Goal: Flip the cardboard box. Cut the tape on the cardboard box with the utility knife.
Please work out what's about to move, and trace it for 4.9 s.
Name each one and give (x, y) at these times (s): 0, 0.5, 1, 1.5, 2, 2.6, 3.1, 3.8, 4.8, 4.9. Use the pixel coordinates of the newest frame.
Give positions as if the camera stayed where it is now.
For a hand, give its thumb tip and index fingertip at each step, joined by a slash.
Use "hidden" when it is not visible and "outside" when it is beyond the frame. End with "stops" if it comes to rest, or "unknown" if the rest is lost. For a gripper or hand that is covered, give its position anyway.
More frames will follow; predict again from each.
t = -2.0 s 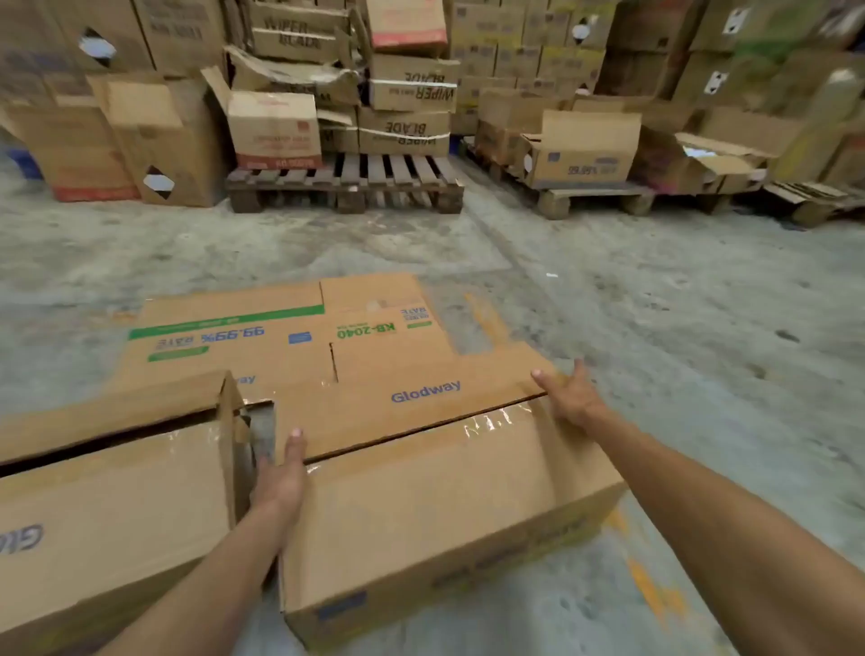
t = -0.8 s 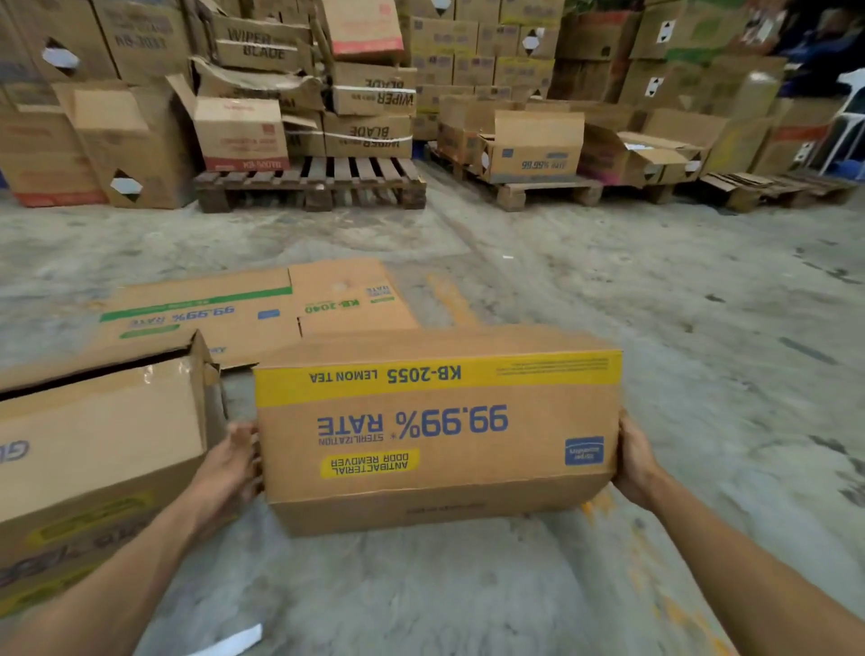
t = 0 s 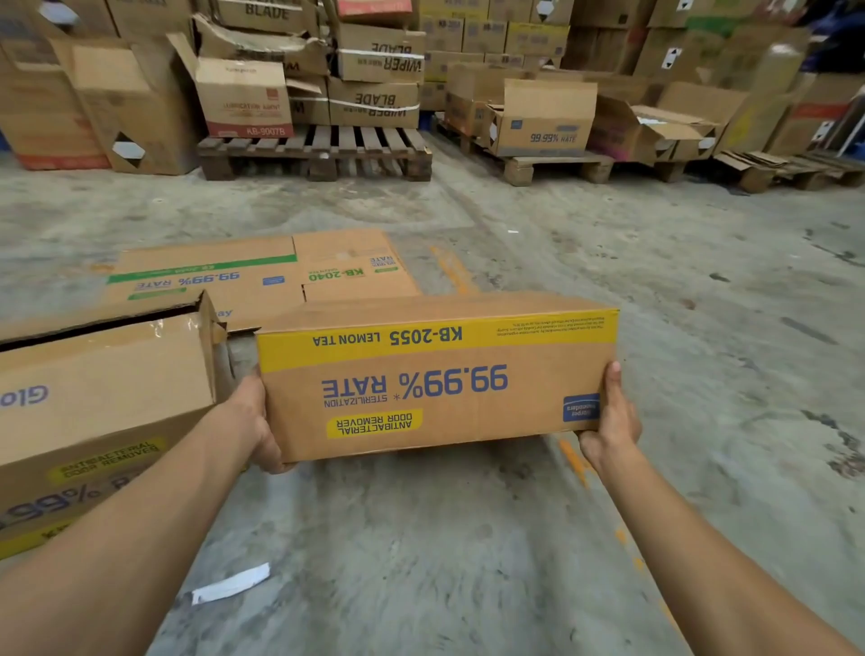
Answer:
yellow-striped cardboard box: (439, 376) (442, 387) (442, 380) (438, 377) (446, 391) (480, 386) (464, 356) (475, 362) stops
white utility knife: (227, 586) (227, 586) (227, 586) (266, 540) (398, 378) (503, 368) (532, 448) (512, 439) (506, 436) (506, 427)
left hand: (293, 363)/(312, 397) (326, 376)/(307, 381) (347, 405)/(297, 373) (345, 407)/(324, 358) (327, 387)/(336, 388) (415, 413)/(382, 369) (464, 424)/(430, 404) (436, 427)/(414, 399) (465, 399)/(451, 378) (469, 402)/(451, 379)
right hand: (607, 360)/(597, 391) (516, 423)/(550, 420) (299, 567)/(302, 533) (292, 545)/(289, 536) (417, 397)/(406, 385) (506, 368)/(521, 376) (536, 453)/(550, 474) (513, 436)/(533, 458) (505, 434)/(523, 447) (501, 422)/(516, 436)

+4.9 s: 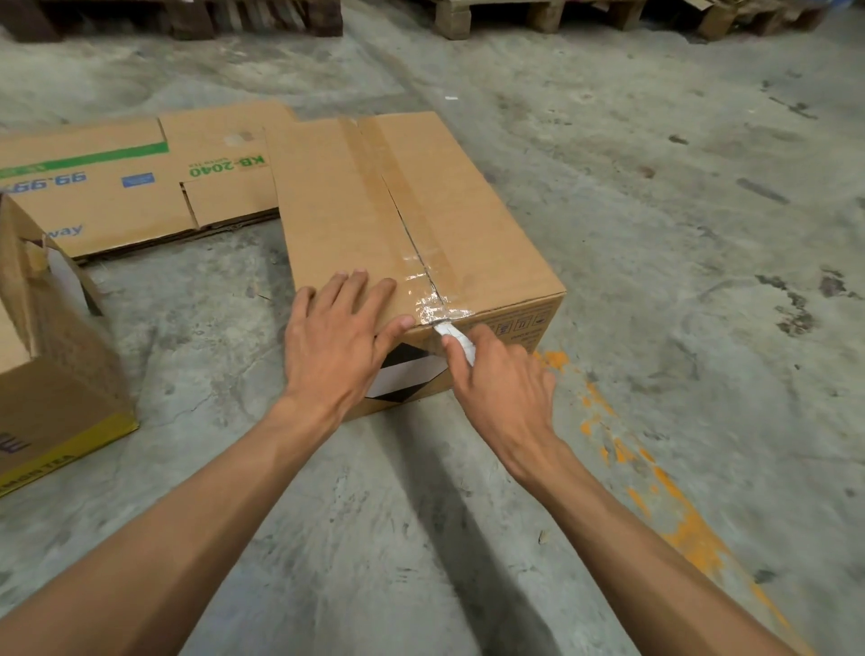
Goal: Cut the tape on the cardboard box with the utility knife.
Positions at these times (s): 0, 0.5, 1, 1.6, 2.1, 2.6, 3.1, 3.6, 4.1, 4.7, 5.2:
yellow-striped cardboard box: (412, 250) (409, 250) (410, 254) (410, 298) (402, 315) (423, 347) (421, 365) (384, 381) (370, 380) (366, 384) (376, 379)
white utility knife: (456, 338) (483, 340) (472, 342) (417, 276) (358, 341) (439, 249) (387, 286) (313, 269) (179, 249) (176, 253) (196, 259)
left hand: (405, 311)/(382, 284) (406, 310)/(381, 289) (402, 313)/(379, 291) (337, 340)/(347, 328) (258, 308)/(220, 282) (300, 328)/(216, 327) (254, 269)/(204, 273) (210, 296)/(142, 298) (183, 294)/(157, 282) (185, 289)/(161, 269) (184, 288)/(163, 278)
right hand: (449, 332)/(469, 345) (488, 335)/(504, 352) (465, 333)/(484, 353) (424, 273)/(461, 316) (363, 321)/(382, 383) (452, 248)/(439, 313) (410, 285)/(420, 343) (322, 281)/(312, 333) (204, 244)/(218, 258) (192, 255)/(204, 243) (222, 262)/(227, 252)

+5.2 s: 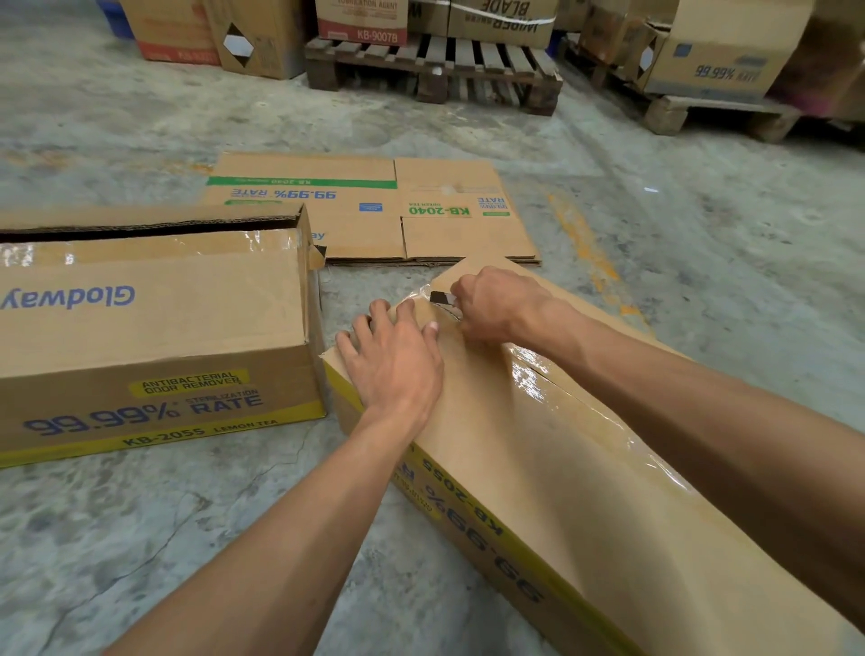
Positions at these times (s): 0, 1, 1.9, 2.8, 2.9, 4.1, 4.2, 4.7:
yellow-striped cardboard box: (568, 467) (560, 462) (568, 469) (571, 470) (571, 472) (537, 432) (537, 433) (525, 433)
white utility knife: (446, 300) (432, 292) (445, 304) (550, 368) (556, 372) (634, 428) (646, 443) (733, 511)
left hand: (426, 320)/(406, 305) (426, 321)/(407, 304) (425, 319)/(404, 302) (426, 311)/(417, 297) (428, 308)/(419, 293) (536, 357)/(514, 322) stops
right hand: (461, 307)/(460, 297) (446, 293)/(453, 301) (460, 316)/(462, 306) (568, 373)/(578, 385) (573, 376)/(583, 388) (656, 433)/(657, 448) (669, 445)/(670, 460) (762, 520)/(771, 540)

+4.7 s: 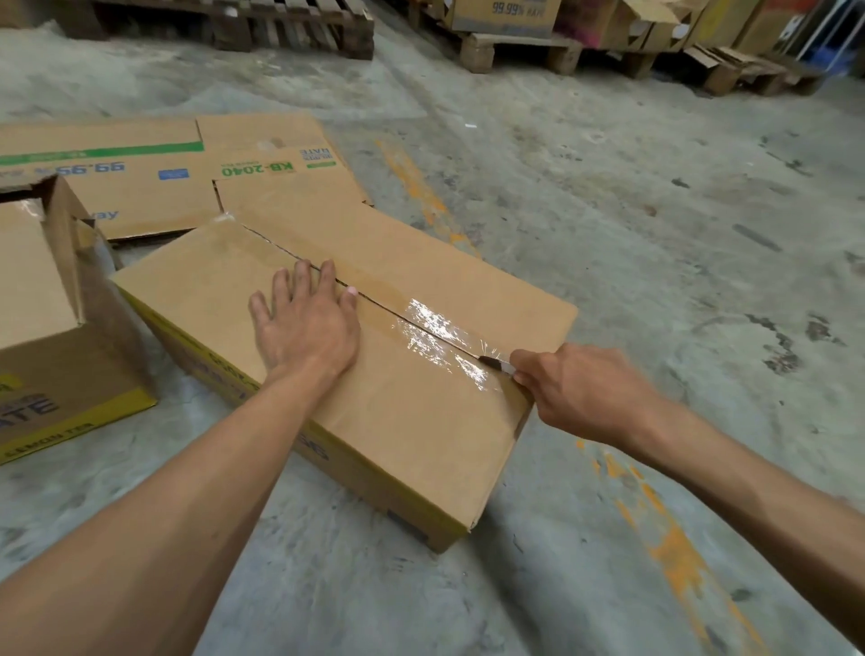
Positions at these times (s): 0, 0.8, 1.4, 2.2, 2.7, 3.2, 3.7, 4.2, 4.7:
yellow-striped cardboard box: (354, 358) (329, 341) (339, 344) (355, 350) (355, 353) (358, 353) (358, 353) (357, 356) (343, 350)
white utility knife: (503, 365) (536, 410) (538, 470) (558, 481) (556, 474) (545, 456) (562, 441) (604, 415) (529, 402)
left hand: (344, 286)/(322, 259) (443, 337)/(423, 308) (448, 335)/(425, 304) (452, 339)/(428, 305) (453, 339)/(428, 305) (456, 351)/(436, 313) (457, 357)/(437, 316) (467, 365)/(446, 316) (402, 340)/(405, 303)
right hand: (520, 365)/(529, 378) (548, 410)/(564, 436) (533, 461)/(542, 459) (530, 466)/(530, 468) (534, 459)/(534, 455) (515, 436)/(519, 435) (537, 424)/(539, 422) (576, 399)/(579, 397) (518, 376)/(529, 420)

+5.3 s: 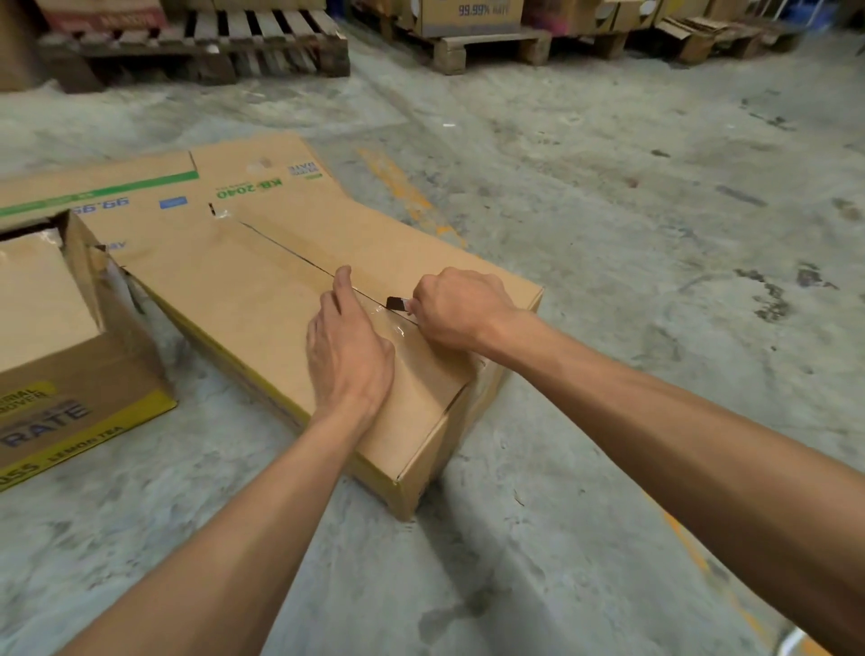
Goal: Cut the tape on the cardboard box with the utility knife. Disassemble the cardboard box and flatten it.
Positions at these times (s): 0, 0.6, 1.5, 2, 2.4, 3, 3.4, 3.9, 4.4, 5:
yellow-striped cardboard box: (345, 338) (342, 340) (355, 335) (356, 334) (357, 331) (355, 334) (365, 324) (403, 304) (553, 218) (496, 242)
white utility knife: (404, 306) (430, 327) (496, 365) (546, 358) (502, 506) (511, 505) stops
left hand: (360, 334)/(341, 267) (379, 313)/(375, 289) (386, 313)/(382, 290) (433, 332)/(431, 320) (448, 332)/(446, 319) (449, 355)/(448, 334) (436, 340)/(423, 344) (520, 277)/(444, 270) (589, 190)/(520, 160) (406, 285)/(384, 266)
right hand: (409, 288)/(426, 293) (436, 314)/(458, 325) (498, 363)/(532, 395) (554, 360)/(572, 395) (508, 514)/(495, 497) (499, 364)/(471, 305) (529, 267)/(511, 263) (564, 209)/(551, 250) (700, 74)/(689, 65) (627, 304)/(616, 310)

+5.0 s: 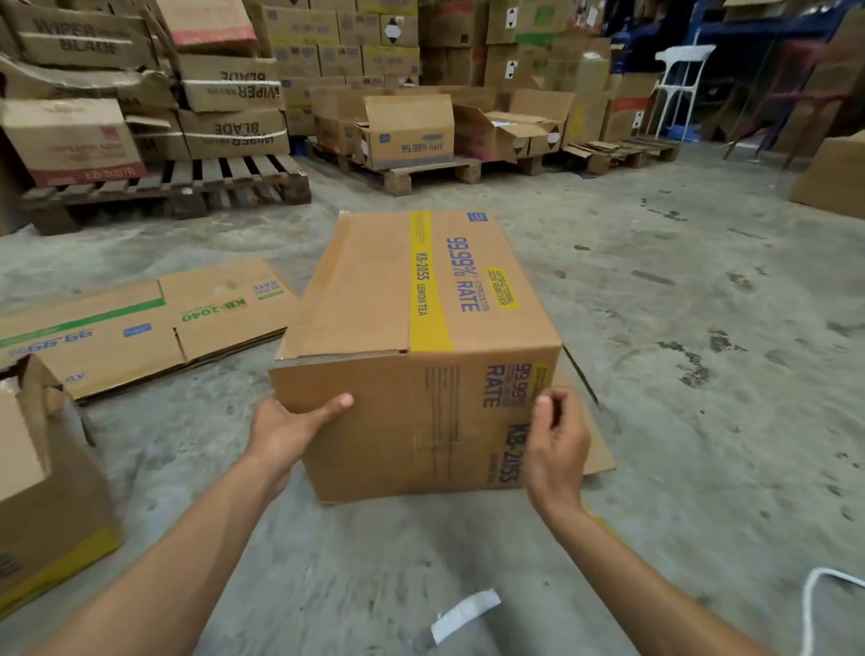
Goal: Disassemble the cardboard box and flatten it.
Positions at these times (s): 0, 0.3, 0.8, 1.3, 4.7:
yellow-striped cardboard box: (426, 352) (431, 351) (443, 351) (495, 352) (488, 350)
left hand: (350, 397)/(331, 381) (354, 391)/(334, 376) (342, 393)/(309, 391) (382, 345)/(398, 348) (408, 348)/(423, 351)
right hand: (543, 395)/(534, 400) (546, 352)/(515, 360) (550, 337)/(542, 331) (702, 361)/(718, 389) (630, 339)/(626, 343)

